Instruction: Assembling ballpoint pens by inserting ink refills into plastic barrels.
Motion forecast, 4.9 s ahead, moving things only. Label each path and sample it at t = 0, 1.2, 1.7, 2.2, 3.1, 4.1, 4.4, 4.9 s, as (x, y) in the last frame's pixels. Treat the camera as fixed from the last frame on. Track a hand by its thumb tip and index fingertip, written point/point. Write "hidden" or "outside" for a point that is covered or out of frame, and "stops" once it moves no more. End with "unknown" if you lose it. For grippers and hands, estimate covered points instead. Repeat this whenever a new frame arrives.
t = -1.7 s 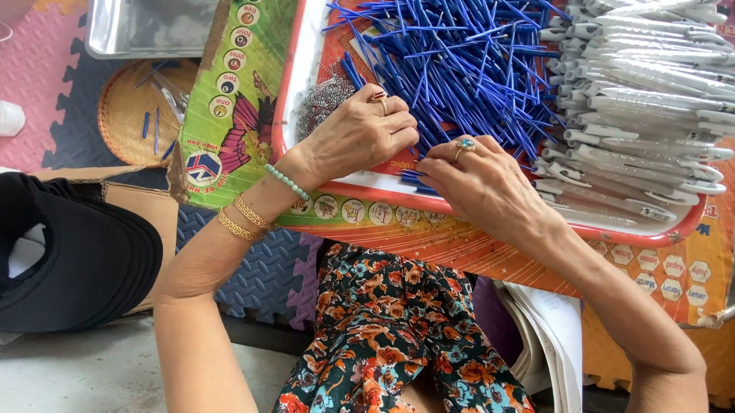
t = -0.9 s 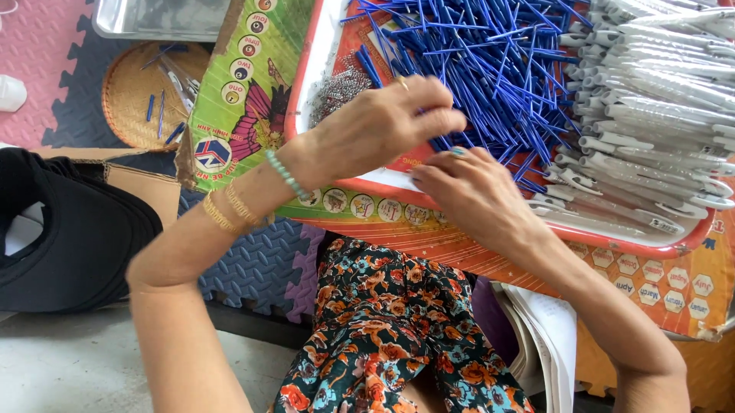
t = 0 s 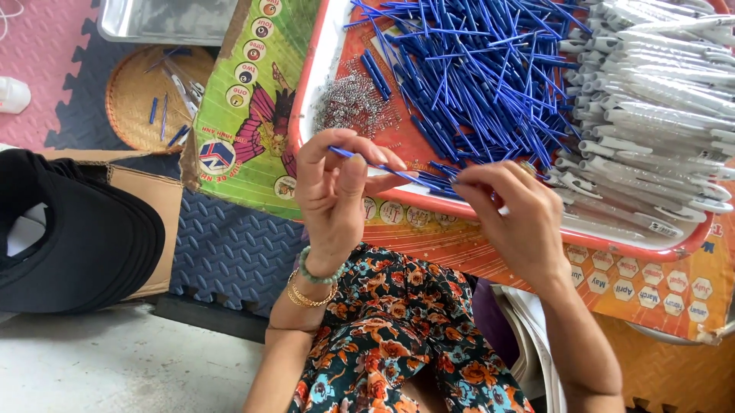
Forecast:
blue ink refill: (385, 169) (499, 188) (511, 176) (518, 197) (571, 163) (515, 215) hidden hidden
white and clear pen barrel: hidden hidden (604, 201) (578, 268) (529, 231) (543, 209) (522, 176) (524, 134)
left hand: (362, 165)/(349, 132) (513, 206)/(531, 188) (516, 198)/(530, 173) (529, 221)/(544, 194) (568, 204)/(599, 165) (551, 250)/(588, 177) (501, 212)/(524, 167) (505, 179)/(532, 117)
right hand: (461, 190)/(461, 177) (495, 229)/(510, 216) (583, 204)/(588, 178) (545, 256)/(563, 239) (523, 245)/(545, 218) (564, 218)/(603, 194) (565, 166)/(570, 145) (493, 185)/(491, 181)

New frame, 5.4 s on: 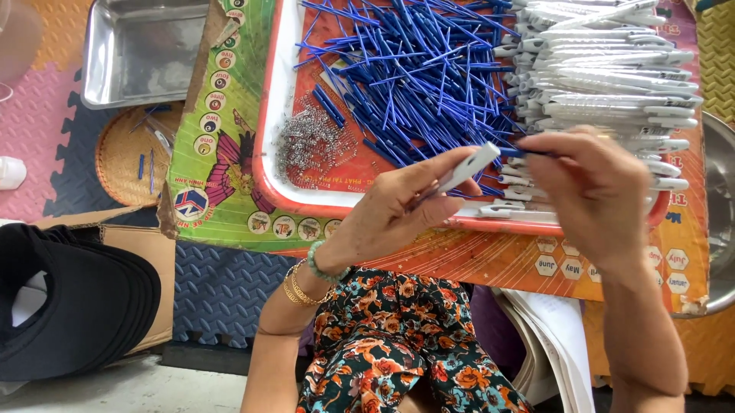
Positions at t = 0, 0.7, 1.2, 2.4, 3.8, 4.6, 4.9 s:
white and clear pen barrel: (456, 176) (468, 199) (469, 201) (478, 199) (488, 207) (495, 205) (495, 204)
dark blue pen plunger: (531, 153) (565, 183) (555, 183) (541, 184) (536, 196) (548, 191) (550, 190)
left hand: (456, 205)/(472, 149) (464, 216)/(494, 177) (468, 220)/(494, 180) (475, 220)/(499, 179) (483, 233)/(500, 191) (485, 230)/(503, 193) (485, 225)/(499, 193)
right hand: (528, 167)/(526, 141) (577, 185)/(589, 167) (563, 190)/(565, 167) (544, 190)/(553, 170) (544, 193)/(548, 189) (546, 196)/(533, 181) (547, 203)/(551, 186)

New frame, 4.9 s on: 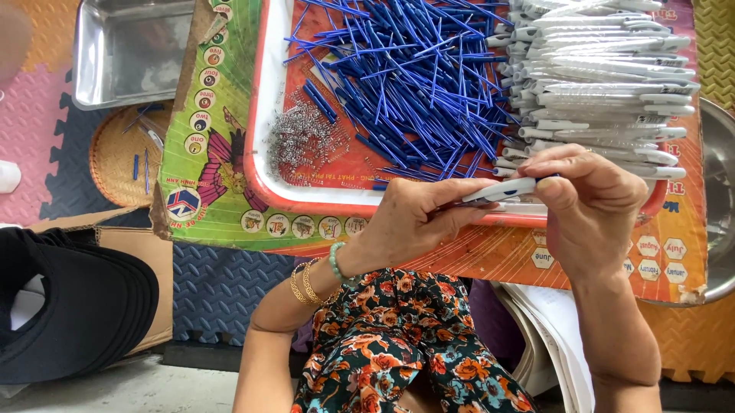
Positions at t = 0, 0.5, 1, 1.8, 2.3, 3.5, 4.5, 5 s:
white and clear pen barrel: (488, 194) (492, 191) (490, 192) (481, 193) (469, 193) (478, 199) (524, 228) hidden
dark blue pen plunger: (543, 179) (539, 178) (546, 175) (558, 171) (556, 168) (545, 183) (569, 219) hidden
left hand: (479, 216)/(492, 183) (481, 214)/(495, 179) (477, 214)/(493, 181) (472, 217)/(489, 174) (465, 217)/(481, 175) (470, 220)/(486, 186) (495, 234)/(514, 215) (367, 208)/(373, 180)
right hand: (541, 192)/(545, 174) (537, 187)/(554, 175) (540, 194)/(549, 175) (609, 155)/(595, 157) (606, 165)/(597, 154) (548, 173)/(578, 179) (509, 234)/(505, 205) (720, 223)/(719, 218)

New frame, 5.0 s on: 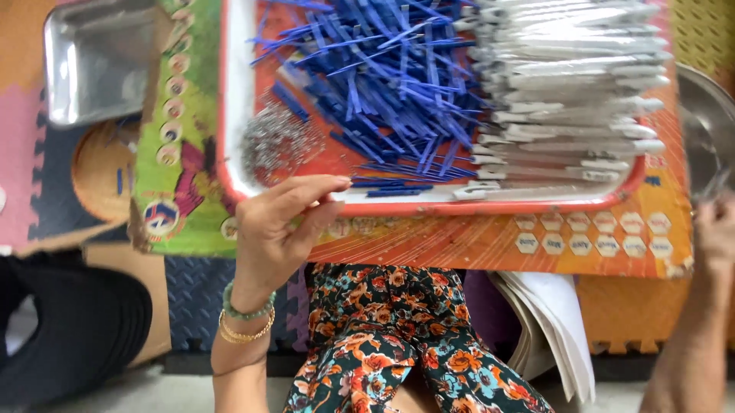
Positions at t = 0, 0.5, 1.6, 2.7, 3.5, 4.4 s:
blue ink refill: hidden hidden (392, 134) (517, 226) (489, 249) (380, 157)
small metal spring: hidden hidden hidden (399, 202) (419, 249) hidden
white and clear pen barrel: (517, 193) (517, 193) (517, 193) (517, 193) (517, 193) (496, 199)
left hand: (343, 208)/(345, 180) (290, 190)/(294, 173) (334, 165)/(343, 154) (377, 201)/(380, 185) (412, 262)/(426, 240) (410, 205)/(412, 187)
right hand: (705, 199)/(704, 194) (671, 137)/(654, 128) (423, 132)/(419, 121) (579, 243)/(605, 237) (519, 252)/(537, 243) (466, 213)/(474, 182)

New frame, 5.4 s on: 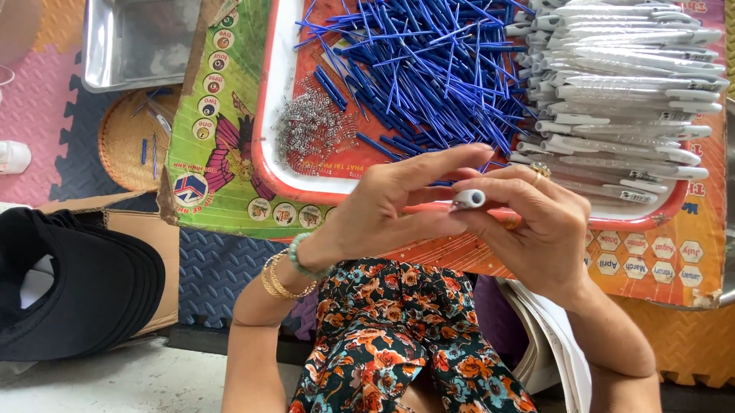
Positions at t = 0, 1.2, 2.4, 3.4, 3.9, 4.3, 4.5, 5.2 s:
white and clear pen barrel: (466, 202) (441, 206) (474, 218) (482, 208) (487, 209) (488, 210) (490, 211) (476, 221)
dark blue pen plunger: hidden (525, 151) (542, 187) (521, 189) (525, 195) (523, 197) (523, 198) (533, 196)
left hand: (458, 228)/(476, 151) (447, 223)/(461, 160) (476, 235)/(501, 188) (479, 233)/(496, 199) (480, 235)/(497, 197) (484, 235)/(500, 197) (481, 239)/(500, 204) (474, 243)/(503, 195)
right hand: (454, 219)/(466, 191) (512, 167)/(531, 109) (534, 195)/(559, 178) (533, 188)/(538, 183) (528, 198)/(525, 181) (523, 202)/(542, 190) (534, 197)/(544, 183) (560, 182)/(592, 167)

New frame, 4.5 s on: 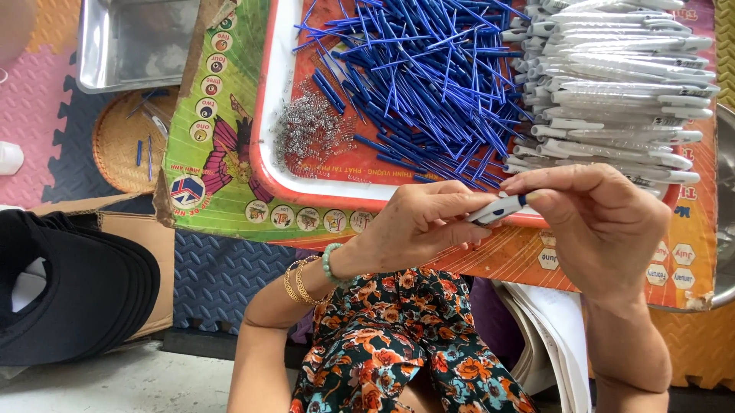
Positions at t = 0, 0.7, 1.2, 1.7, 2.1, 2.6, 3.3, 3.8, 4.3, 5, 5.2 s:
white and clear pen barrel: (489, 212) (476, 222) (479, 230) (482, 223) (490, 209) (495, 214) (489, 224) (489, 216) (488, 219) (485, 215) (487, 212)
dark blue pen plunger: (523, 200) (530, 197) (543, 199) (520, 212) (519, 195) (534, 199) (535, 207) (525, 198) (535, 195) (517, 202) (522, 200)
left hand: (480, 240)/(500, 205) (474, 244)/(502, 196) (477, 250)/(510, 206) (480, 245)/(509, 202) (483, 238)/(506, 195) (486, 242)/(510, 199) (482, 249)/(516, 197) (484, 239)/(514, 190) (485, 241)/(517, 190) (479, 240)/(498, 192) (480, 237)/(496, 198)
right hand: (534, 198)/(543, 184) (560, 184)/(591, 168) (553, 194)/(579, 160) (532, 212)/(548, 197) (526, 231)/(521, 194) (538, 203)/(537, 187) (552, 195)/(551, 194) (538, 181)/(555, 186) (561, 172)/(573, 178) (515, 202)/(521, 189) (530, 198)/(531, 191)

